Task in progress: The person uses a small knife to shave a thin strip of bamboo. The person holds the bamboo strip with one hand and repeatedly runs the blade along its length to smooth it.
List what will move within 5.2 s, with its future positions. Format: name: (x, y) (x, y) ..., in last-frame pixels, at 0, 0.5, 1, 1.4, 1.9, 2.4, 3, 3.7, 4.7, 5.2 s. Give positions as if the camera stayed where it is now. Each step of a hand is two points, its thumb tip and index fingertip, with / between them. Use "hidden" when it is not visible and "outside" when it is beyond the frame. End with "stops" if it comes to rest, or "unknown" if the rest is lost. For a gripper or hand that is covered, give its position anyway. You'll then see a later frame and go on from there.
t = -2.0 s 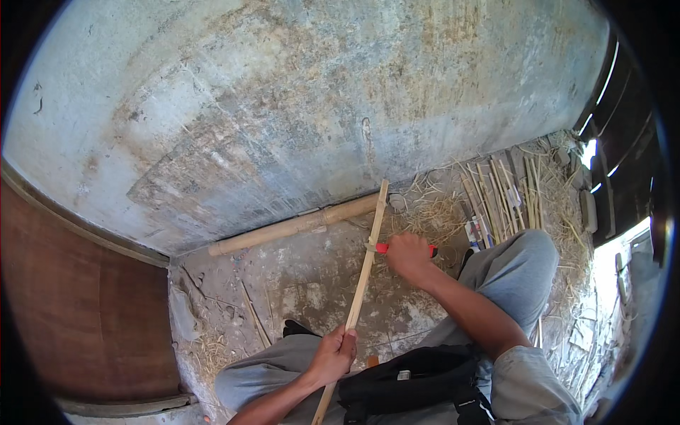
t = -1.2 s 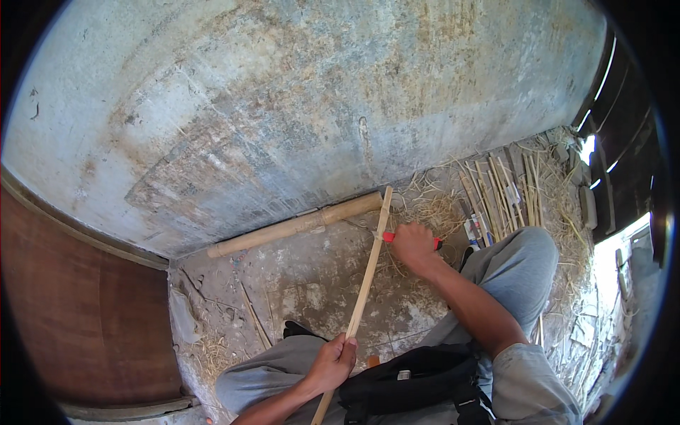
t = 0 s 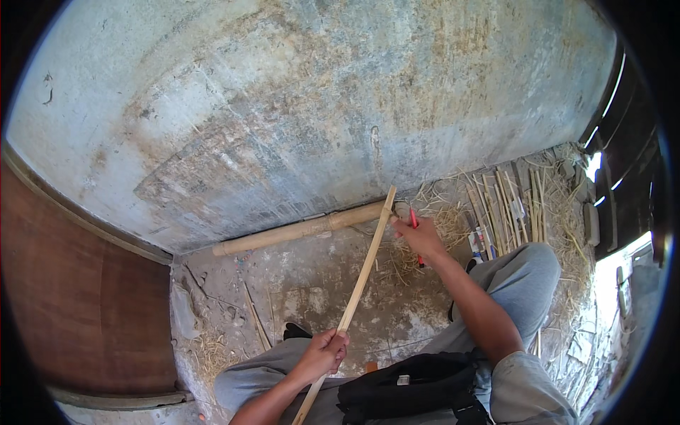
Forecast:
thin bamboo strip: (347, 318) (357, 316) (362, 310) (362, 310) (362, 312) (363, 310) (224, 348) (383, 144) (457, 139) (455, 133)
red utility knife: (416, 236) (418, 236) (418, 236) (419, 234) (419, 237) (412, 233) (391, 284) (387, 278) (422, 235) (422, 237)
left hand: (343, 332)/(346, 345) (352, 333)/(355, 345) (357, 336)/(356, 345) (359, 335)/(356, 347) (361, 334)/(355, 345) (361, 339)/(354, 344) (263, 348)/(255, 345) (369, 242)/(394, 209) (367, 299)/(373, 306) (374, 299)/(382, 300)
right hand: (395, 223)/(398, 232) (398, 223)/(397, 229) (397, 225)/(397, 232) (399, 221)/(399, 230) (399, 223)/(399, 232) (393, 237)/(403, 243) (364, 293)/(373, 274) (353, 282)/(355, 277) (397, 222)/(393, 234) (395, 226)/(391, 232)

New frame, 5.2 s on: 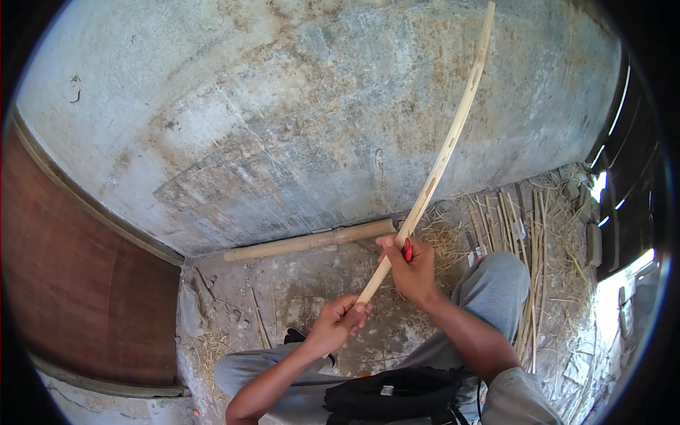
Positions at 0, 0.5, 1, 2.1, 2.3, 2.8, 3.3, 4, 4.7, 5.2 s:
thin bamboo strip: (443, 159) (408, 224) (384, 276) (306, 324) (247, 255) (424, 219) (408, 230) (360, 305) (359, 301) (355, 308)
red utility knife: (408, 252) (390, 281) (384, 314) (392, 305) (385, 296) (434, 240) (398, 276) (377, 318) (369, 310) (366, 324)
left hand: (363, 306)/(371, 307) (368, 303)/(380, 306) (350, 330)/(359, 340) (239, 346)/(237, 343) (173, 300)/(163, 287) (330, 294)/(323, 269) (322, 344)/(314, 326) (336, 340)/(349, 343) (337, 344)/(349, 349) (336, 348)/(347, 351)
right hand: (383, 241)/(381, 247) (371, 272)/(376, 284) (367, 326)/(377, 315) (394, 312)/(382, 298) (379, 304)/(369, 295) (413, 222)/(413, 235) (374, 266)/(375, 277) (363, 326)/(370, 314) (365, 314)/(372, 307) (363, 329)/(371, 327)

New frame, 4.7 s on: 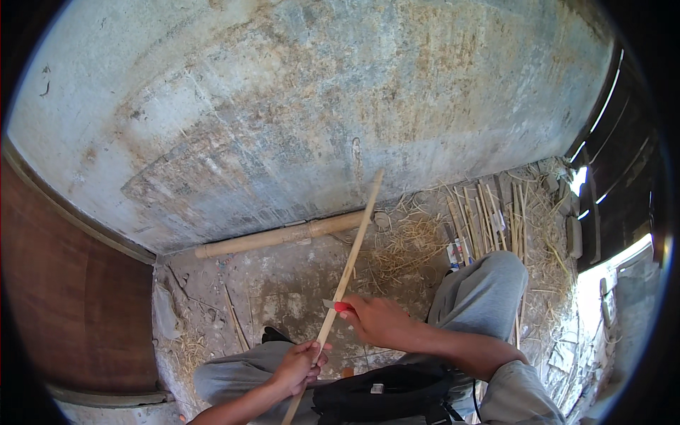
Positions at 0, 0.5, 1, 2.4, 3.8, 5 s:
red utility knife: (350, 309) (348, 324) (351, 328) (362, 317) (363, 286) (378, 280)
left hand: (318, 346)/(330, 350) (317, 351)/(329, 353) (318, 348)/(330, 349) (318, 350)/(328, 356) (302, 370)/(310, 374) (298, 389)/(306, 390)
right hand: (346, 314)/(352, 306) (345, 330)/(353, 327) (343, 335)/(345, 326) (345, 324)/(353, 315) (349, 290)/(356, 284) (352, 275)/(355, 279)

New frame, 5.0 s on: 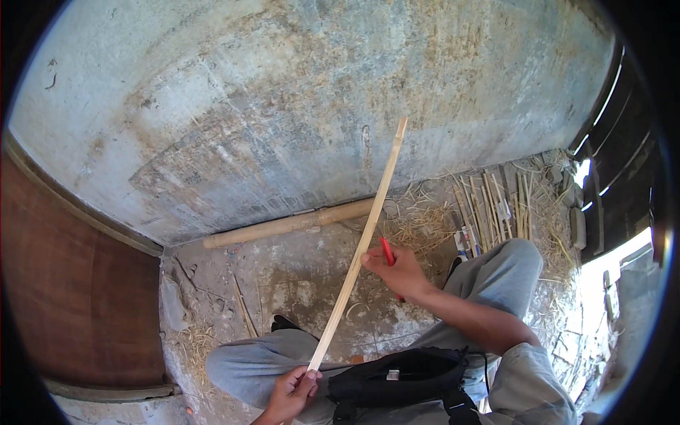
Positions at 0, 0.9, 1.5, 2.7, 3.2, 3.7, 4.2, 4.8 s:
thin bamboo strip: (348, 285) (348, 269) (350, 276) (352, 278) (353, 279) (342, 277) (345, 284) (338, 272)
red utility knife: (391, 262) (378, 241) (375, 248) (374, 252) (375, 252) (373, 284) (373, 291) (367, 290)
left hand: (313, 373)/(320, 375) (341, 296)/(345, 295) (345, 293)/(349, 303) (350, 302)/(353, 309) (350, 300)/(354, 309) (337, 297)/(345, 304) (341, 302)/(347, 308) (335, 304)/(342, 309)
right hand: (366, 257)/(369, 262) (351, 239)/(355, 241) (353, 250)/(358, 254) (355, 256)/(359, 260) (356, 256)/(359, 261) (355, 291)/(358, 283) (356, 296)/(361, 290) (349, 301)/(356, 292)

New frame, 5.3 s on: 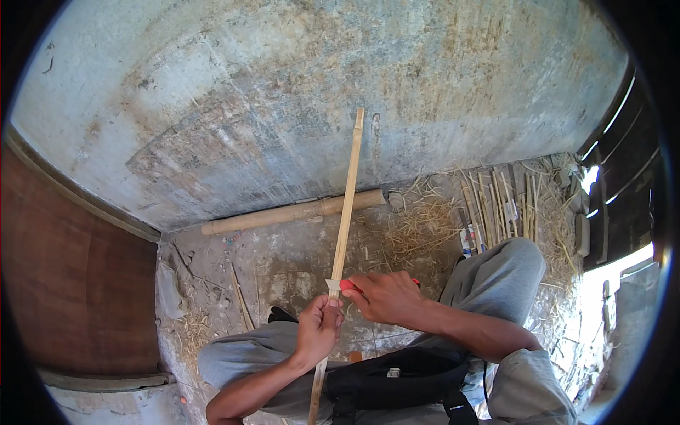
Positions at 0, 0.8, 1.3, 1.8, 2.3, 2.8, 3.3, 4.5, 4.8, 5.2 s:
red utility knife: (368, 284) (370, 278) (373, 271) (374, 265) (375, 262) (375, 259) (424, 209) (377, 270) (381, 263) (381, 257)
right hand: (349, 295)/(359, 285) (351, 289)/(361, 279) (353, 281)/(363, 272) (355, 275)/(363, 267) (356, 272)/(366, 262) (362, 258)/(369, 251) (416, 205)/(419, 205) (359, 278)/(367, 269) (362, 269)/(369, 261) (361, 265)/(368, 257)

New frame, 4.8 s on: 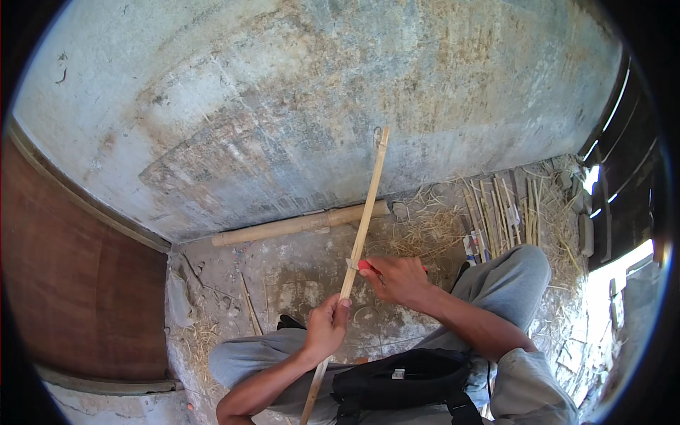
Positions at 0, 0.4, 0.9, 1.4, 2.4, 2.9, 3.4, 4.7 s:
thin bamboo strip: (350, 276) (348, 276) (354, 270) (345, 269) (351, 281) (354, 281) (355, 268) (374, 275)
red utility knife: (384, 267) (383, 261) (452, 181) (423, 239) (390, 267) (383, 278) (382, 274) (428, 205)
left hand: (347, 302)/(350, 306) (345, 303)/(348, 306) (343, 324)/(346, 327) (341, 305)/(345, 310) (350, 296)/(358, 300) (352, 295)/(361, 298) (351, 299)/(355, 299) (355, 323)/(352, 324)
right hand: (366, 273)/(373, 265) (365, 269)/(371, 261) (443, 180)/(442, 181) (407, 242)/(409, 224) (386, 273)/(384, 255) (378, 286)/(382, 271) (377, 284)/(382, 269) (414, 214)/(418, 207)

